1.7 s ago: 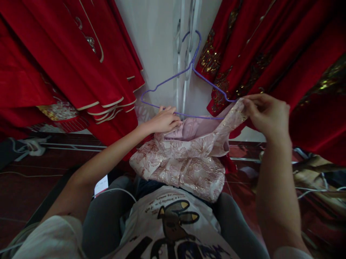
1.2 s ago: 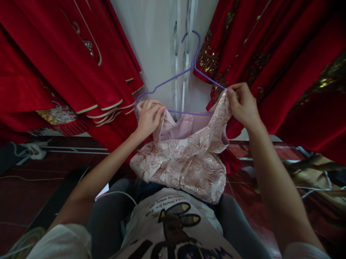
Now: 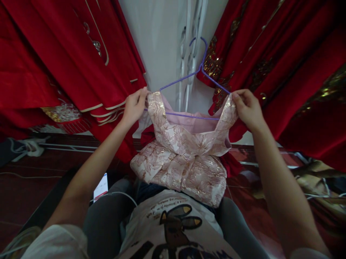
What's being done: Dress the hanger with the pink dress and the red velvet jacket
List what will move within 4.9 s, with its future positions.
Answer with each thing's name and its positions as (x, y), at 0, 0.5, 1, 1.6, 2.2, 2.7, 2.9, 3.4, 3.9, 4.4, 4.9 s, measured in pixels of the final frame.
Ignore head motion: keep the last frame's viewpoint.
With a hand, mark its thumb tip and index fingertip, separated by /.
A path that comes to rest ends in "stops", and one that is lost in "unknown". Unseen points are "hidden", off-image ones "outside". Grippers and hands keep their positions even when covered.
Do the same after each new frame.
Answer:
red velvet jacket: (147, 137) (147, 137) (146, 137) (144, 129) (161, 107) (172, 110) (172, 109) (174, 108) (177, 106) (184, 103) (191, 104)
left hand: (145, 89)/(151, 97) (158, 130)/(160, 127) (151, 129)/(153, 128) (146, 115)/(144, 115) (176, 77)/(171, 77) (174, 104)/(171, 102) (175, 106)/(171, 103) (174, 105)/(170, 103) (173, 105)/(170, 103) (173, 106)/(170, 103) (176, 105)/(172, 103)
right hand: (234, 95)/(232, 96) (233, 95)/(231, 97) (233, 95)/(231, 97) (229, 96)/(230, 96) (228, 99)/(232, 98) (218, 81)/(209, 100) (208, 76)/(201, 106) (202, 86)/(206, 89) (210, 99)/(208, 93) (258, 105)/(253, 96) (239, 107)/(239, 94)

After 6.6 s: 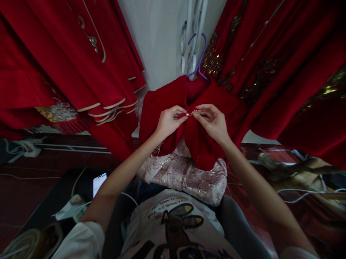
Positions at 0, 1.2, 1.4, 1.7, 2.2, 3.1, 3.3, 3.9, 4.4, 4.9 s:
left hand: (187, 118)/(187, 114) (191, 116)/(191, 117) (191, 117)/(193, 118) (188, 114)/(188, 114) (171, 130)/(167, 126) (171, 123)/(171, 121) (172, 125)/(171, 120) (171, 126)/(171, 120) (161, 132)/(162, 126) (167, 151)/(168, 145)
right hand: (194, 115)/(197, 109) (194, 114)/(194, 105) (194, 114)/(194, 105) (186, 134)/(200, 106) (213, 133)/(213, 128) (173, 126)/(174, 118) (173, 123)/(174, 119) (173, 122)/(174, 119) (182, 131)/(180, 128) (182, 148)/(183, 144)

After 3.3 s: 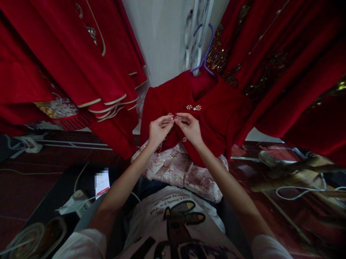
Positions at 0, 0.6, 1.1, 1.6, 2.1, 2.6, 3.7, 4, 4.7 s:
left hand: (174, 122)/(174, 117) (173, 123)/(174, 117) (164, 129)/(164, 123) (169, 148)/(170, 142) (174, 147)/(174, 143) (174, 146)/(174, 143) (173, 147)/(173, 143) (172, 145)/(173, 146) (175, 147)/(174, 146)
right hand: (176, 120)/(177, 116) (176, 119)/(176, 116) (185, 128)/(183, 126) (184, 146)/(185, 142) (177, 144)/(178, 142) (177, 143)/(178, 143) (179, 147)/(179, 143) stops

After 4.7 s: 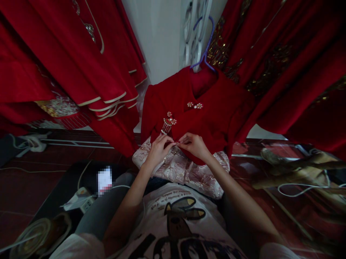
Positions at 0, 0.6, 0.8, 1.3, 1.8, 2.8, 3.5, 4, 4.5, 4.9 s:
pink brocade dress: (180, 169) (180, 169) (180, 169) (180, 169) (180, 169) (180, 169) (180, 169) (180, 169) (188, 150) (189, 150)
red velvet jacket: (195, 115) (195, 116) (195, 116) (196, 115) (197, 115) (198, 118) (198, 118) (198, 118) (198, 91) (148, 133)
left hand: (175, 144)/(174, 143) (171, 120)/(174, 118) (171, 120)/(174, 119) (175, 115)/(177, 114) (196, 107)/(197, 105) (203, 107)/(204, 107) (198, 104)/(199, 106) (185, 91)/(180, 95) unknown
right hand: (178, 144)/(180, 142) (188, 146)/(190, 143) (191, 145)/(193, 142) (194, 147)/(196, 143) (208, 157)/(208, 153) (224, 122)/(223, 119) (218, 118)/(217, 116) (195, 90)/(208, 82) (223, 91)/(241, 90) (246, 84)/(245, 93)

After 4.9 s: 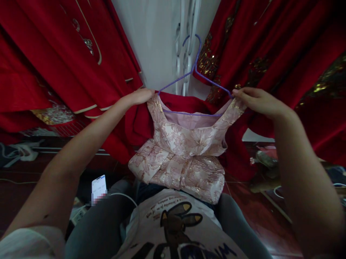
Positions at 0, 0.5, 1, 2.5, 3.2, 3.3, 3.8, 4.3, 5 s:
red velvet jacket: (188, 107) (188, 107) (188, 107) (188, 107) (188, 107) (188, 107) (188, 107) (188, 107) (136, 124)
right hand: (232, 92)/(232, 100) (240, 95)/(238, 96) (231, 133)/(231, 134) (244, 95)/(242, 93) (233, 91)/(231, 91) (233, 91)/(231, 91) (229, 93)/(229, 94) (226, 94)/(224, 99) (233, 92)/(234, 94)

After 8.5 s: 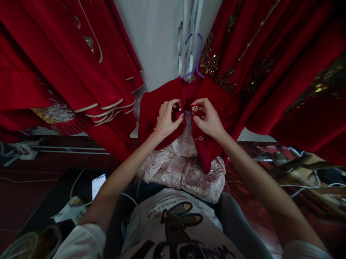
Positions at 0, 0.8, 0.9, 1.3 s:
left hand: (182, 113)/(179, 101) (185, 110)/(184, 107) (185, 110)/(183, 106) (184, 109)/(180, 104)
right hand: (195, 117)/(193, 106) (190, 107)/(192, 100) (191, 106)/(190, 100) (193, 105)/(192, 100)

